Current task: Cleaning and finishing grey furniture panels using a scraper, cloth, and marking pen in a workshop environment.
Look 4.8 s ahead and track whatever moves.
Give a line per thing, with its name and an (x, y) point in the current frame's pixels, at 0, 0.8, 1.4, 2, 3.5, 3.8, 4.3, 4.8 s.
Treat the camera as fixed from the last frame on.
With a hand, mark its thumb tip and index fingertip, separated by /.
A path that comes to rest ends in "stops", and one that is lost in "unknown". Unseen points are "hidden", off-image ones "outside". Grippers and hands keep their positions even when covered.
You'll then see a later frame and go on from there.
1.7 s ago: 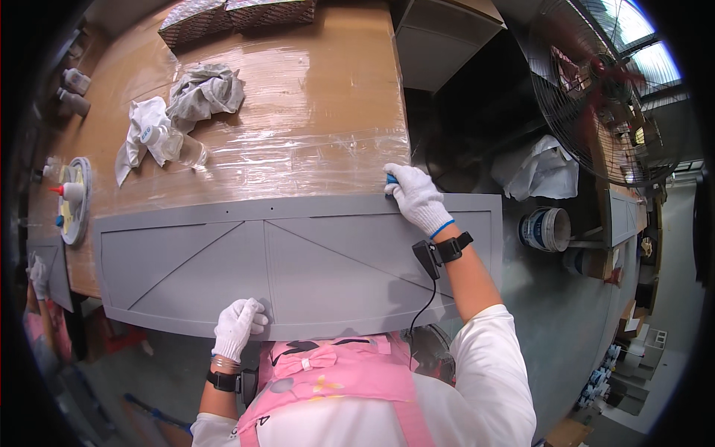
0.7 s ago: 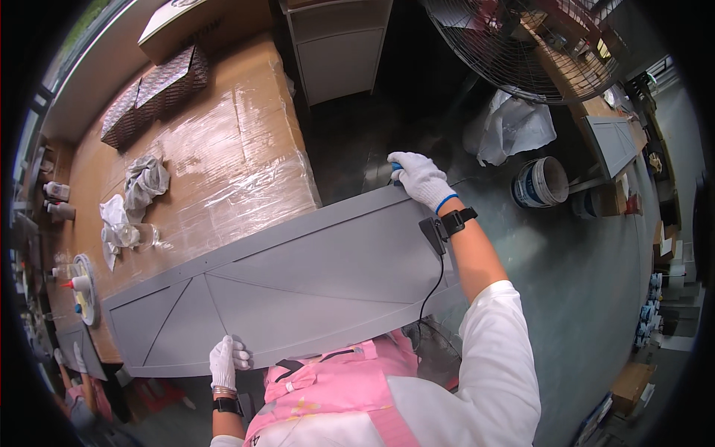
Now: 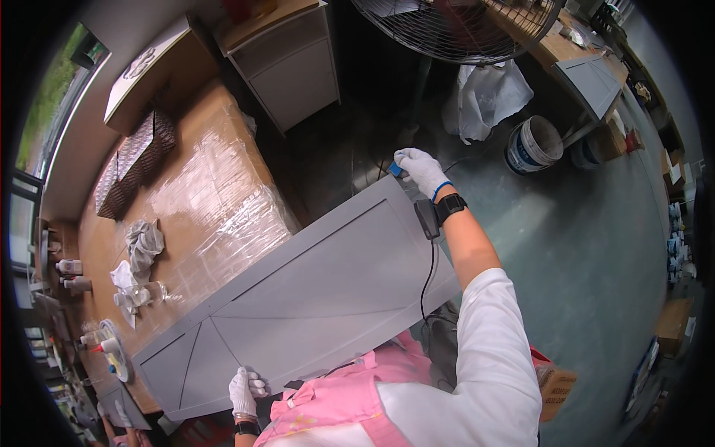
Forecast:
small blue scraper: (395, 169) (400, 171) (429, 210) (444, 233) (459, 289) (468, 293) (454, 306) (406, 336)
left hand: (239, 368)/(253, 377) (238, 368)/(253, 378) (236, 367)/(250, 377) (230, 360)/(244, 373) (224, 358)/(232, 363) (226, 359)/(234, 364) (227, 357)/(237, 371) (234, 360)/(245, 370)
right hand: (398, 158)/(398, 156) (404, 166)/(408, 156) (429, 205)/(432, 193) (448, 238)/(453, 222) (468, 286)/(469, 280) (463, 298)/(476, 289) (446, 310)/(460, 304) (405, 338)/(419, 332)

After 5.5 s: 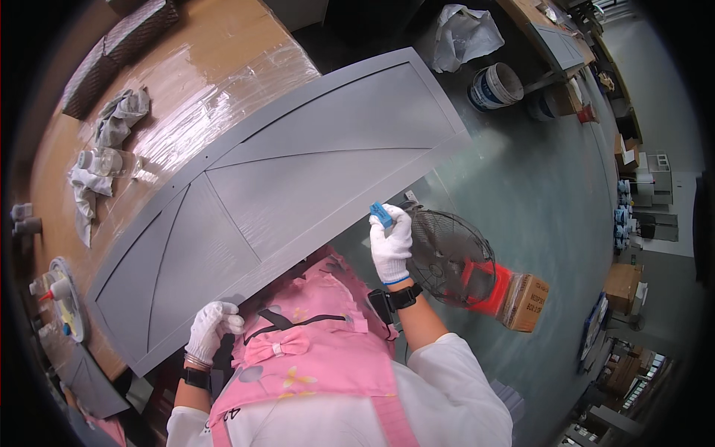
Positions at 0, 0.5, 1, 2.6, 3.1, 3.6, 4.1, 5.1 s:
small blue scraper: (381, 215) (317, 255) (281, 280) (180, 355) (169, 364) (163, 367) (154, 375) (160, 369)
left hand: (216, 307)/(232, 311) (225, 368)/(239, 367) (205, 387)/(216, 385) (157, 398)/(165, 396) (148, 397)/(155, 396) stops
right hand: (375, 220)/(387, 211) (315, 259)/(327, 248) (275, 284)/(285, 276) (181, 354)/(184, 350) (167, 365)/(169, 362) (161, 368)/(162, 367) (154, 376)/(152, 374) (162, 369)/(160, 369)

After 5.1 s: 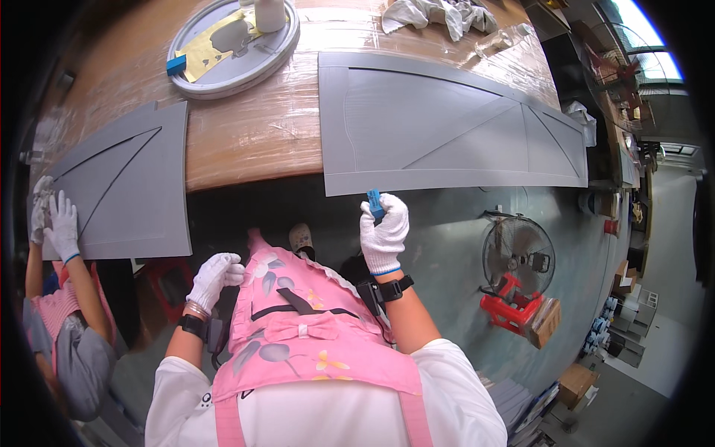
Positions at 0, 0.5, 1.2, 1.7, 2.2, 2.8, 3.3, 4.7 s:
small blue scraper: (375, 203) (415, 201) (484, 193) (532, 189) (468, 181) (450, 181) (415, 161) (531, 226)
left hand: (225, 256)/(236, 259) (229, 252)/(239, 255) (265, 261)/(274, 262) (299, 257)/(305, 257) (322, 264)/(327, 264) (298, 223)/(301, 222) (308, 195)/(313, 197) (327, 264)/(322, 263)
right hand: (370, 205)/(388, 201) (409, 199)/(425, 200) (480, 190)/(491, 193) (540, 193)/(532, 186) (481, 183)/(474, 179) (462, 173)/(446, 169) (429, 157)/(412, 155) (529, 232)/(534, 223)

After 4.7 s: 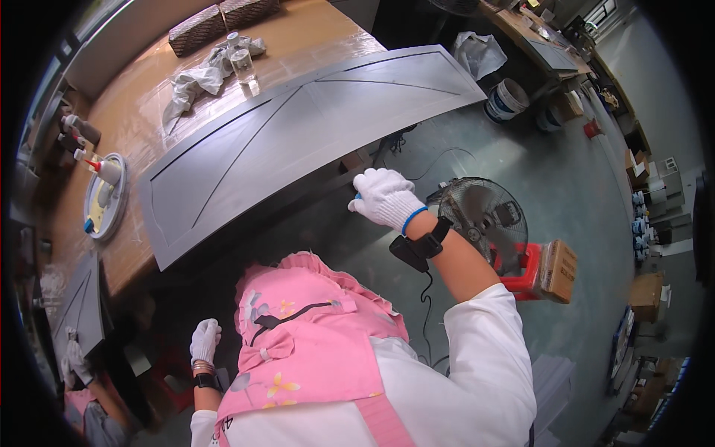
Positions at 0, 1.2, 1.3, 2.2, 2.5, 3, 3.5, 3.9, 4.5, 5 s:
small blue scraper: (359, 197) hidden hidden (178, 230) (180, 228) (175, 237) (176, 240) (176, 243) (176, 242) (170, 232)
left hand: (212, 321)/(215, 322) (226, 355)/(226, 357) (225, 353)/(225, 354) (174, 296)/(179, 295) (170, 278)/(178, 276) (176, 269)/(186, 270) stops
right hand: (354, 205)/(366, 190) (252, 387)/(232, 363) (236, 388)/(217, 365) (177, 223)/(181, 219) (178, 219)/(182, 217) (185, 233)/(168, 226) (190, 238)/(171, 238) (188, 241)/(172, 242) (189, 240)/(172, 240) (184, 231)/(166, 230)

